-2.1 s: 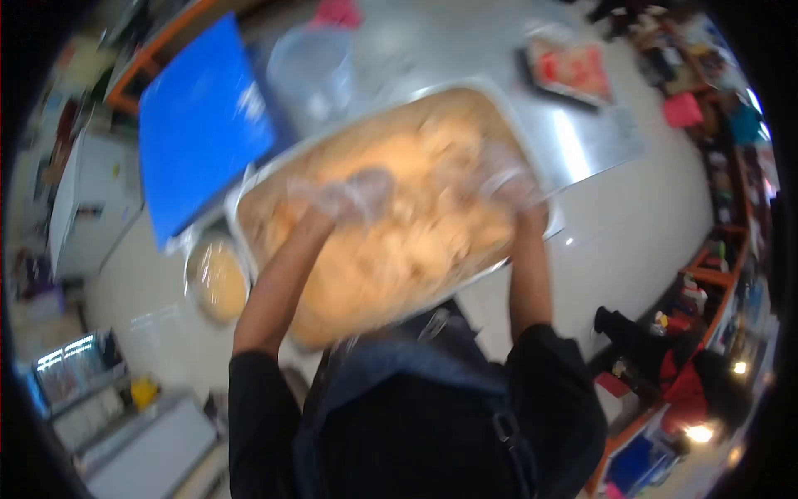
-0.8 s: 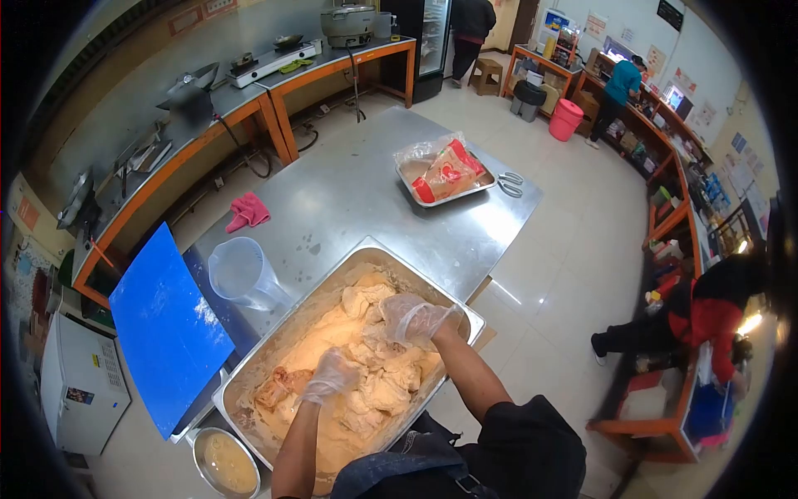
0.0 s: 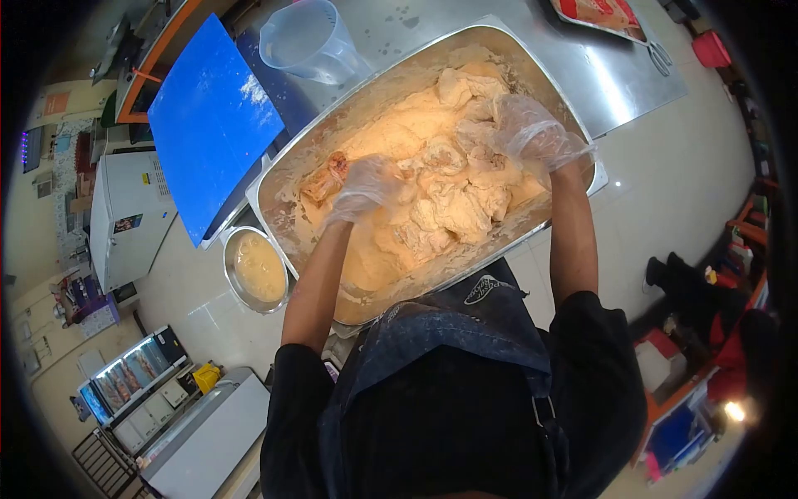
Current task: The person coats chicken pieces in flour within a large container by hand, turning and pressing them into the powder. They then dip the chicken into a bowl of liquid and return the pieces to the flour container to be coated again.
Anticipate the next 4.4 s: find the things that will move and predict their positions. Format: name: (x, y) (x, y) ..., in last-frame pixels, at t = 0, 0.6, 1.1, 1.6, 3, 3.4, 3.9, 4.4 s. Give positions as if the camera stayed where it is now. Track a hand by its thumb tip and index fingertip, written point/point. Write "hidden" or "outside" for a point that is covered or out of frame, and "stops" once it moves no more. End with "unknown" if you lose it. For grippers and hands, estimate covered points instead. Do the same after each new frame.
handful of chicken pieces: (443, 157) (443, 157) (443, 157) (443, 157) (443, 157) (443, 157) (376, 168) (314, 231)
left hand: (403, 178)/(391, 177) (411, 143)/(400, 136) (426, 136)/(417, 131) (367, 146)/(371, 140) (362, 117)/(363, 103) (386, 131)/(384, 118) (391, 149)/(381, 148) (322, 229)/(311, 211)
right hand: (488, 132)/(498, 121) (494, 135)/(499, 119) (498, 141)/(496, 120) (500, 137)/(497, 120) (389, 210)/(399, 178) (391, 237)/(400, 228) (456, 120)/(462, 115) (430, 169)/(439, 157)

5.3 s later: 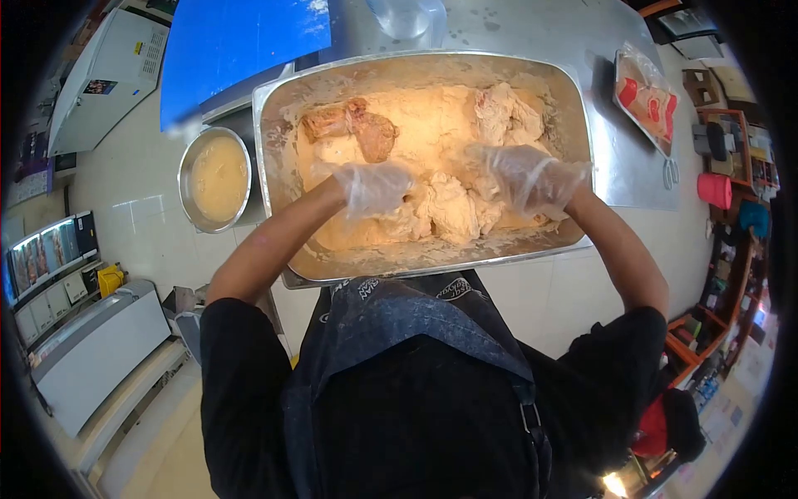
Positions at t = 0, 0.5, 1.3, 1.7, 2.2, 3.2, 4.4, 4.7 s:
handful of chicken pieces: (407, 191) (367, 213) (432, 203) (457, 212) (403, 189) (258, 177) (229, 162) (228, 160)
handful of chicken pieces: (476, 172) (474, 154) (473, 154) (456, 150) (460, 149) (481, 146) (462, 144) (461, 148)
left hand: (405, 193)/(410, 191) (363, 216)/(366, 208) (427, 207)/(431, 201) (441, 223)/(474, 209) (407, 196)/(428, 191) (236, 208)/(235, 181) (213, 186)/(212, 186) (211, 193)/(206, 186)
right hand: (503, 182)/(494, 177) (507, 160)/(502, 148) (495, 163)/(498, 149) (493, 140)/(490, 125) (484, 151)/(474, 145) (510, 153)/(487, 135) (461, 132)/(468, 135) (485, 152)/(492, 154)

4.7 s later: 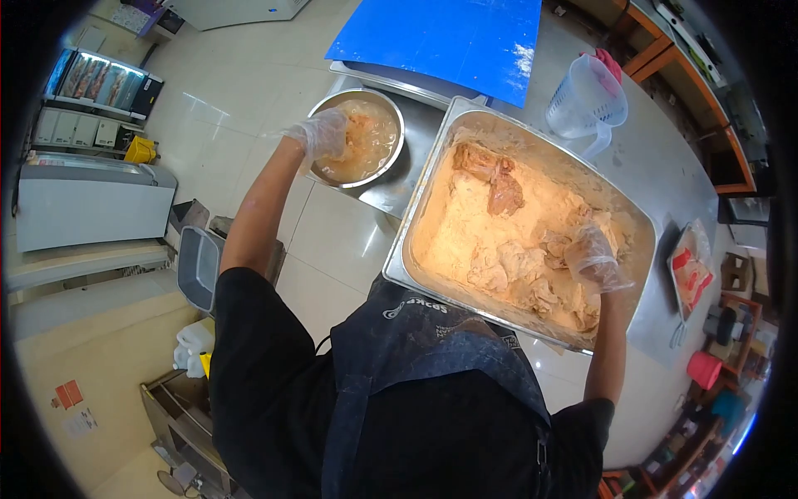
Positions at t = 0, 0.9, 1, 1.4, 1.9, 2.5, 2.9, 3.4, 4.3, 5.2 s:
handful of chicken pieces: (357, 127) (364, 129) (364, 129) (365, 136) (361, 125) (362, 130) (363, 130) (355, 133) (463, 144) hidden
handful of chicken pieces: (564, 245) (563, 245) (563, 241) (535, 180) (529, 199) (564, 229) (556, 228) (566, 207) (624, 178) (354, 143)
left hand: (342, 145)/(339, 136) (347, 147)/(352, 134) (345, 150)/(351, 137) (339, 150)/(343, 141) (358, 131)/(364, 122) (399, 119)/(396, 104) (476, 109)/(479, 90) (344, 129)/(348, 121) (429, 124)/(433, 121) (328, 153)/(325, 153)
right hand: (579, 257)/(583, 261) (576, 245)/(579, 239) (577, 241)/(579, 234) (547, 193)/(545, 169) (549, 213)/(551, 196) (564, 236)/(572, 230) (569, 235)/(572, 230) (570, 220)/(577, 192) (643, 204)/(655, 156) (369, 127)/(371, 123)

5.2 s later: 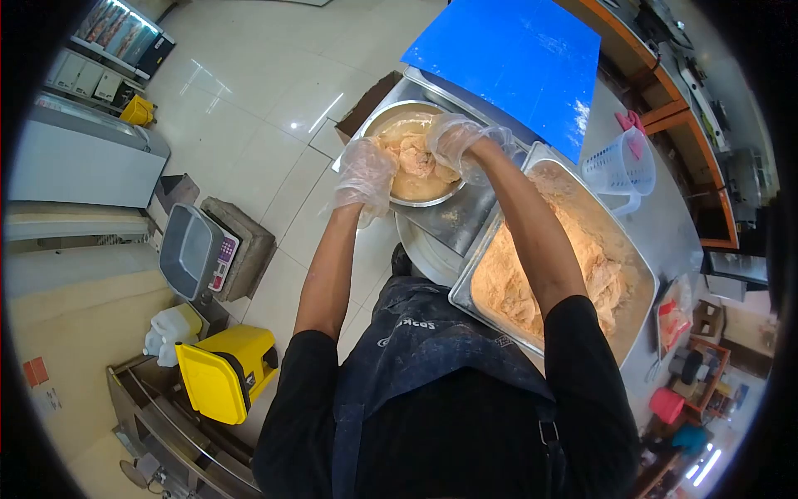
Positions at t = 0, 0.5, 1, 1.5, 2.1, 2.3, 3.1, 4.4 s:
handful of chicken pieces: (414, 157) (418, 164) (414, 145) (408, 148) (411, 135) (411, 128) (548, 152) (529, 202)
left hand: (386, 162)/(381, 161) (398, 155)/(387, 157) (395, 156)/(387, 156) (385, 154)/(381, 153) (400, 138)/(391, 138) (398, 133)/(393, 130) (466, 151)/(476, 137) (620, 304)/(627, 277)
right hand: (432, 145)/(431, 140) (425, 150)/(426, 140) (419, 142)/(422, 135) (421, 151)/(422, 144) (431, 133)/(432, 128) (428, 114)/(439, 119) (604, 192)/(601, 179) (646, 295)/(630, 277)

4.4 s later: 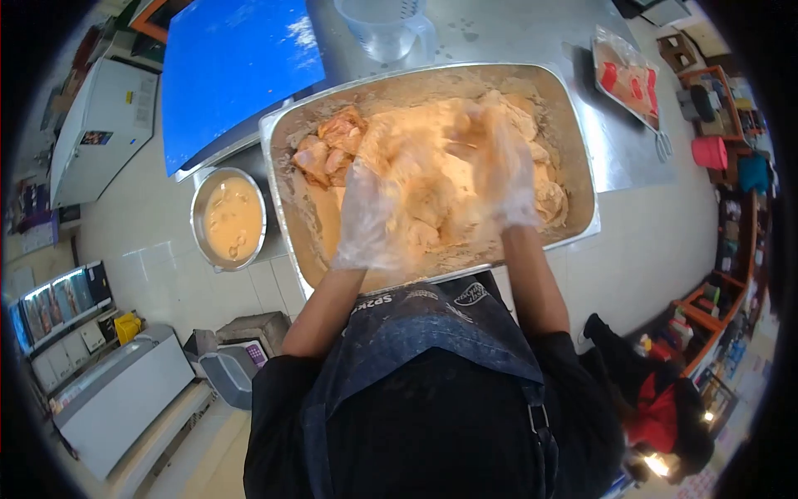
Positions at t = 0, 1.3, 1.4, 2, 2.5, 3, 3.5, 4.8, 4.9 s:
handful of chicken pieces: hidden (422, 221) (412, 222) (420, 229) (427, 233) (416, 217) (402, 190) (385, 227) (388, 227)
handful of chicken pieces: hidden (462, 154) (455, 152) (428, 144) (476, 163) (431, 159) (486, 151) (468, 152) (461, 166)
left hand: (440, 180)/(419, 141) (403, 237)/(412, 226) (408, 228)/(410, 211) (405, 226)/(407, 222) (416, 231)/(414, 226) (415, 221)/(412, 219) (400, 203)/(401, 193) (377, 225)/(376, 210) (378, 226)/(376, 209)
right hand: (499, 116)/(470, 114) (490, 148)/(499, 134) (472, 147)/(481, 136) (435, 145)/(442, 143) (488, 172)/(482, 164) (460, 197)/(458, 186) (504, 155)/(507, 147) (464, 180)/(486, 163) (451, 208)/(474, 189)

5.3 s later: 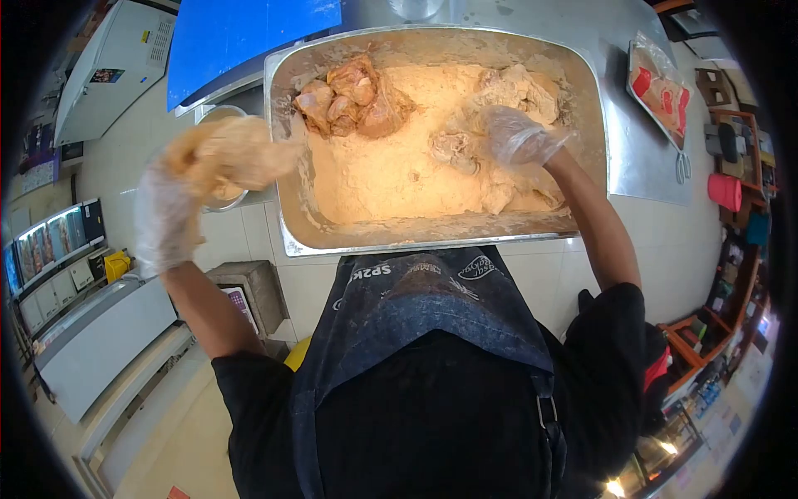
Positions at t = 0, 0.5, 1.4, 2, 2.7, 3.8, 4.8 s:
handful of chicken pieces: (249, 155) (219, 162) (206, 159) (184, 136) (351, 155) hidden hidden
handful of chicken pieces: (459, 145) (453, 144) (465, 143) (468, 118) (193, 146) (219, 172) (231, 154)
left hand: (223, 153)/(225, 133) (200, 161)/(195, 160) (192, 155)/(189, 150) (165, 136)/(164, 120) (349, 180)/(350, 171) (397, 189)/(397, 183) (395, 190)/(394, 182)
right hand: (490, 149)/(489, 141) (471, 170)/(477, 139) (493, 159)/(489, 125) (501, 149)/(504, 116) (201, 145)/(202, 129) (218, 182)/(221, 165) (238, 139)/(234, 134)

